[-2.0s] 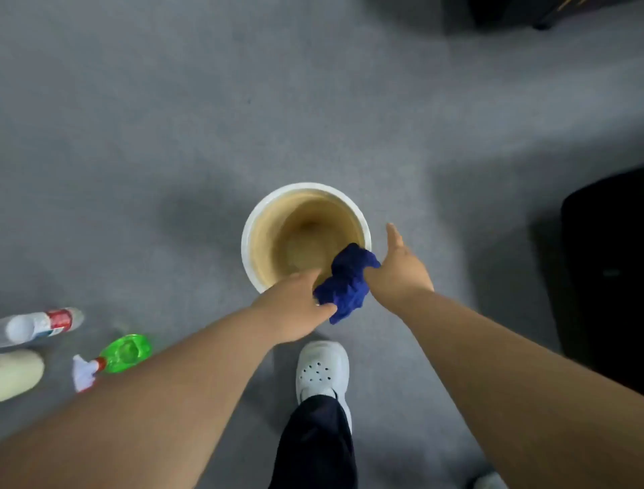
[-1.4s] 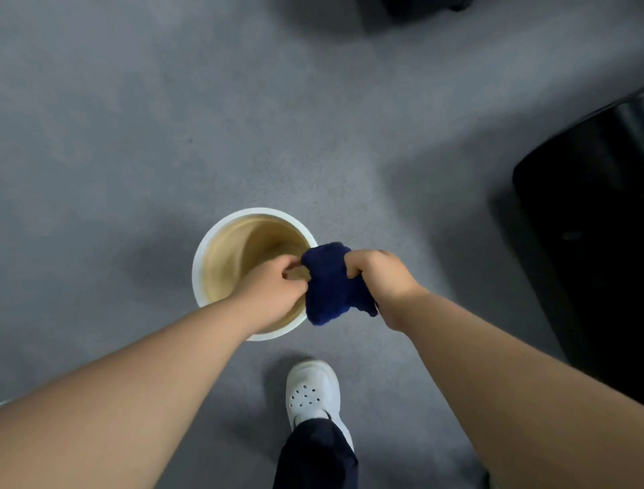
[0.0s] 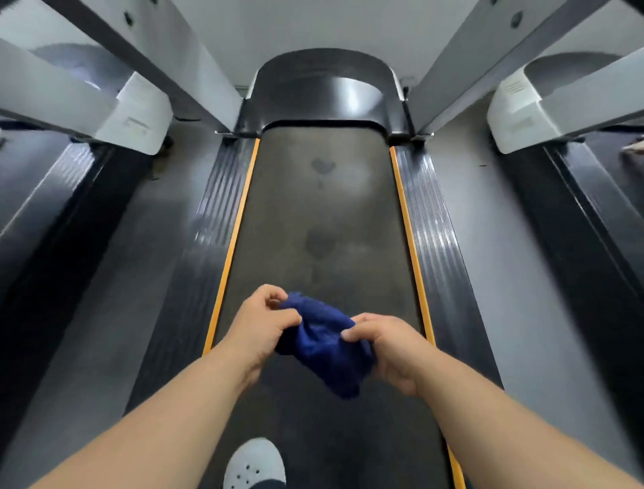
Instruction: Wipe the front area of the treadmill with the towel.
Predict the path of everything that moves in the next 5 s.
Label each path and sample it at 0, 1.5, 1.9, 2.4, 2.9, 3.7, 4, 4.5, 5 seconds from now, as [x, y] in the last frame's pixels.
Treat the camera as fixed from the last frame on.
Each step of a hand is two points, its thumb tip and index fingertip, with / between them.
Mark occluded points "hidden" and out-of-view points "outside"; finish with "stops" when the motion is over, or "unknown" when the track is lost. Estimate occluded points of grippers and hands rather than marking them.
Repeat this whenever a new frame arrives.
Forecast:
dark blue towel: [325, 341] [315, 151] [303, 137] [277, 140] [274, 141] [268, 142] [273, 135] [270, 142] [279, 151]
left hand: [303, 323]/[294, 308] [286, 157]/[283, 157] [277, 157]/[268, 135] [257, 157]/[248, 142] [257, 157]/[249, 141] [259, 158]/[249, 141] [258, 157]/[249, 140] [257, 157]/[248, 141] [270, 157]/[267, 142]
right hand: [343, 347]/[335, 337] [304, 146]/[303, 153] [298, 136]/[302, 132] [270, 147]/[261, 143] [269, 147]/[260, 146] [263, 144]/[261, 145] [273, 138]/[271, 137] [272, 142]/[269, 143] [282, 153]/[275, 151]

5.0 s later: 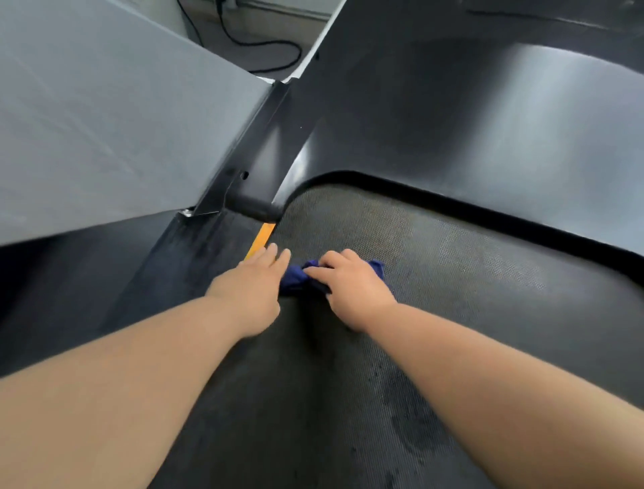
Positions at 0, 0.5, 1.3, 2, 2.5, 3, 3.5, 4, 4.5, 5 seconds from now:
dark blue towel: [314, 277] [356, 271] [378, 277] [384, 237] [305, 227] [285, 236] [289, 217] [296, 216] [286, 239] [304, 209]
left hand: [280, 300]/[287, 242] [344, 272]/[341, 250] [357, 279]/[375, 259] [259, 276]/[242, 218] [237, 288]/[246, 224] [238, 284]/[247, 223] [237, 286]/[247, 224] [236, 286]/[247, 224] [236, 286]/[247, 223] [231, 288]/[247, 222]
right hand: [320, 291]/[302, 274] [359, 260]/[352, 254] [406, 303]/[403, 282] [370, 245]/[381, 211] [315, 223]/[305, 205] [301, 232]/[283, 220] [303, 229]/[287, 217] [314, 227]/[297, 215] [297, 251]/[283, 239] [325, 204]/[321, 190]

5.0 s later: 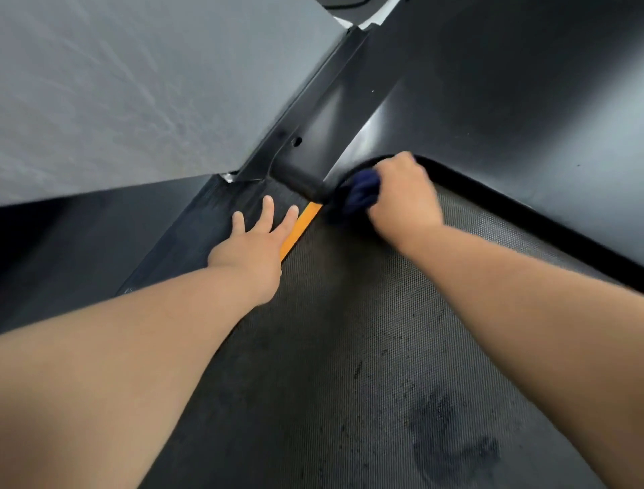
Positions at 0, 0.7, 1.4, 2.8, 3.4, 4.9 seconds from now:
dark blue towel: [357, 194] [363, 257] [393, 218] [497, 248] [502, 251] [450, 219]
left hand: [263, 267]/[292, 198] [272, 267]/[291, 201] [361, 314]/[354, 226] [361, 311]/[356, 223] [364, 313]/[358, 225] [363, 310]/[365, 228]
right hand: [383, 192]/[381, 175] [373, 263]/[354, 240] [410, 215]/[380, 187] [516, 251]/[512, 212] [516, 267]/[496, 232] [462, 239]/[448, 210]

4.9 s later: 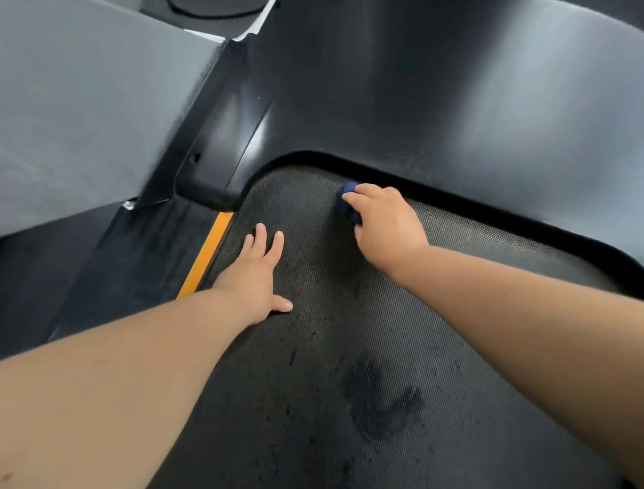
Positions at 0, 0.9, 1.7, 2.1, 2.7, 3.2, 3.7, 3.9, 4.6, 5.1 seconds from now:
dark blue towel: [350, 203] [402, 277] [449, 255] [505, 330] [531, 369] [518, 362] [536, 379] [477, 310] [530, 346] [554, 285]
left hand: [291, 301]/[279, 226] [357, 313]/[352, 241] [441, 275]/[448, 251] [507, 366]/[497, 343] [512, 405]/[518, 389] [500, 379]/[534, 373] [525, 401]/[556, 393] [451, 325]/[476, 315] [396, 321]/[402, 242] [388, 322]/[397, 246]
right hand: [363, 218]/[347, 195] [420, 314]/[403, 285] [611, 378]/[621, 308] [628, 402]/[634, 331] [587, 457]/[565, 382] [622, 468]/[581, 386] [625, 481]/[595, 398] outside/[604, 412] [498, 343]/[536, 312] [508, 289]/[525, 283]

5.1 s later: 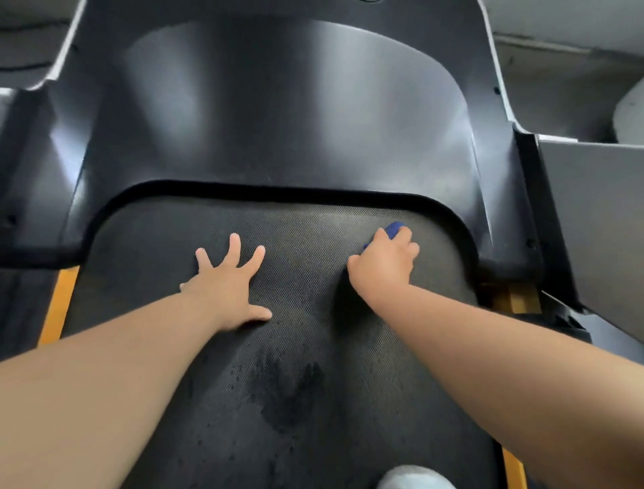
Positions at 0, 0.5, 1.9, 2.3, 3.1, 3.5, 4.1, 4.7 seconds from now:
dark blue towel: [388, 236] [323, 226] [309, 217] [410, 219] [415, 219] [437, 312] [419, 291] [428, 338]
left hand: [273, 316]/[263, 245] [268, 317]/[261, 239] [263, 318]/[233, 235] [297, 315]/[285, 234] [333, 336]/[319, 248] [335, 365]/[332, 267] [325, 362]/[333, 267] [325, 363]/[333, 265]
right hand: [359, 251]/[371, 242] [318, 227]/[324, 212] [319, 229]/[313, 215] [423, 229]/[419, 216] [431, 226]/[420, 212] [462, 319]/[442, 308] [428, 306]/[421, 284] [429, 357]/[422, 329]

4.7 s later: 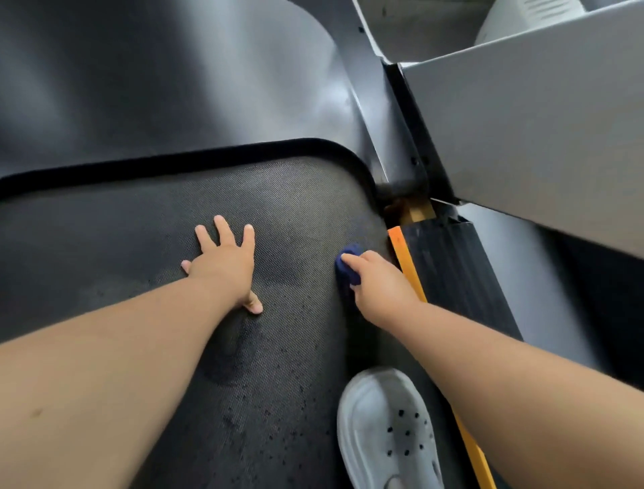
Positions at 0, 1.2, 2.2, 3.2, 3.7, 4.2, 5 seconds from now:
dark blue towel: [349, 264] [348, 190] [311, 188] [275, 246] [324, 243] [338, 261] [355, 216]
left hand: [262, 314]/[248, 223] [264, 312]/[247, 222] [250, 321]/[209, 248] [251, 319]/[209, 246] [252, 319]/[211, 247] [251, 318]/[209, 246] [303, 335]/[281, 259]
right hand: [353, 279]/[344, 258] [357, 196]/[342, 181] [325, 196]/[308, 182] [291, 256]/[272, 244] [324, 276]/[304, 267] [361, 274]/[337, 256] [352, 234]/[347, 202]

